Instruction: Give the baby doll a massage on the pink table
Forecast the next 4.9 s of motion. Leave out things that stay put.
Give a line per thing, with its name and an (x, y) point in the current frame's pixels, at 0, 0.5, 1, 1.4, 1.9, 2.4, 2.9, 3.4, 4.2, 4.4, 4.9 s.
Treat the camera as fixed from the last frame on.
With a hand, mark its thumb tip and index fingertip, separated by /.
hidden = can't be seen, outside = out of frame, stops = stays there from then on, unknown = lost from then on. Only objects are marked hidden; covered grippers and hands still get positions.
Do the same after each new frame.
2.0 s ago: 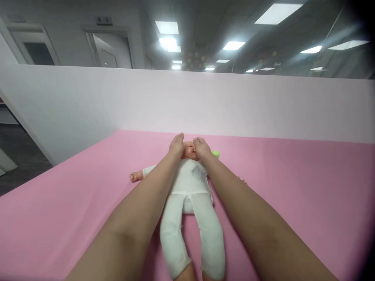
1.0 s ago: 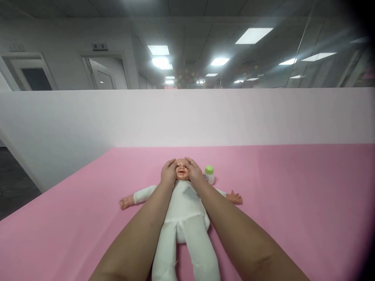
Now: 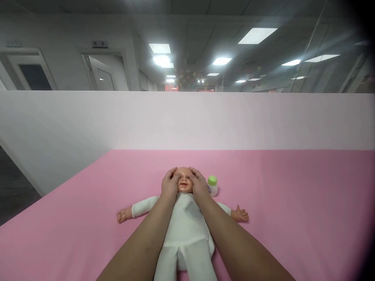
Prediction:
baby doll with white cloth body: (186, 224) (183, 218) (182, 216) (182, 214) (181, 216) (179, 215) (177, 214) (183, 216) (183, 219) (182, 217) (183, 213)
left hand: (180, 173)/(177, 168) (179, 168)/(176, 165) (177, 167)/(175, 165) (177, 167)/(175, 165) (171, 171)/(169, 172) (156, 171)/(148, 169) (163, 162)/(162, 164) (177, 168)/(175, 166) unknown
right hand: (190, 174)/(189, 168) (187, 169)/(186, 163) (186, 168)/(185, 163) (186, 168)/(185, 163) (186, 169)/(186, 167) (187, 170)/(186, 168) (185, 169)/(184, 168) (184, 170)/(183, 166) (183, 173)/(184, 166) (182, 171)/(184, 167) (186, 171)/(185, 166)

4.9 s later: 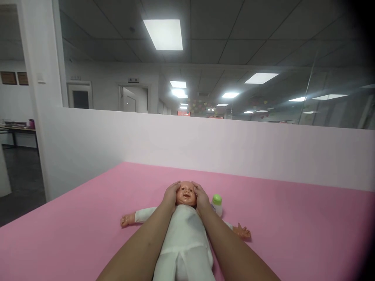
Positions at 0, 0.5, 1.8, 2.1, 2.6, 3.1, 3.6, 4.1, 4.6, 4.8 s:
baby doll with white cloth body: (185, 234) (186, 236) (189, 247) (187, 252) (187, 253) stops
left hand: (180, 185)/(181, 181) (182, 182)/(181, 183) (183, 190)/(183, 187) (185, 194)/(182, 188) (183, 191)/(183, 188) (188, 194)/(184, 188) (183, 190)/(184, 189) (191, 195)/(187, 186) (186, 193)/(186, 186) (186, 193)/(186, 187)
right hand: (193, 188)/(192, 183) (189, 187)/(190, 184) (191, 192)/(192, 187) (192, 195)/(194, 190) (196, 197)/(196, 189) (193, 195)/(197, 189) (198, 196)/(197, 188) (193, 196)/(198, 189) (198, 195)/(197, 188) (197, 196)/(197, 188)

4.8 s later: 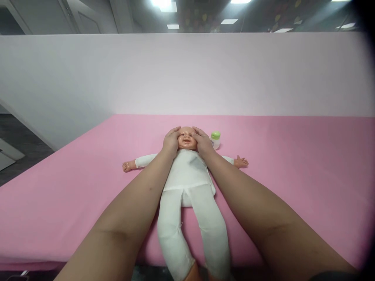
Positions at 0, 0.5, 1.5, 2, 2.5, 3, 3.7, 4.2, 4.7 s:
baby doll with white cloth body: (187, 175) (187, 175) (190, 175) (188, 175) (188, 175) (187, 175) (188, 176) (186, 175) (185, 167)
left hand: (181, 133)/(181, 128) (186, 133)/(182, 129) (188, 133)/(183, 129) (181, 133)/(181, 128) (186, 133)/(182, 129) (180, 133)/(180, 128) (184, 131)/(182, 129) (190, 146)/(180, 128) (183, 135)/(181, 132)

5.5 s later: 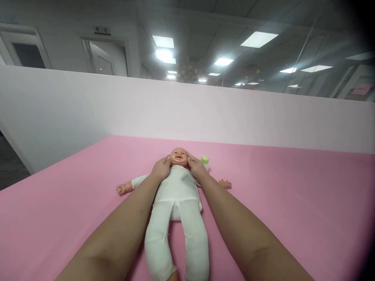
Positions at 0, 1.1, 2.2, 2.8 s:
left hand: (170, 156)/(173, 157) (172, 154)/(174, 159) (174, 157)/(172, 161) (178, 160)/(172, 162)
right hand: (186, 156)/(185, 151) (187, 154)/(182, 156) (186, 156)/(184, 156) (179, 162)/(182, 157)

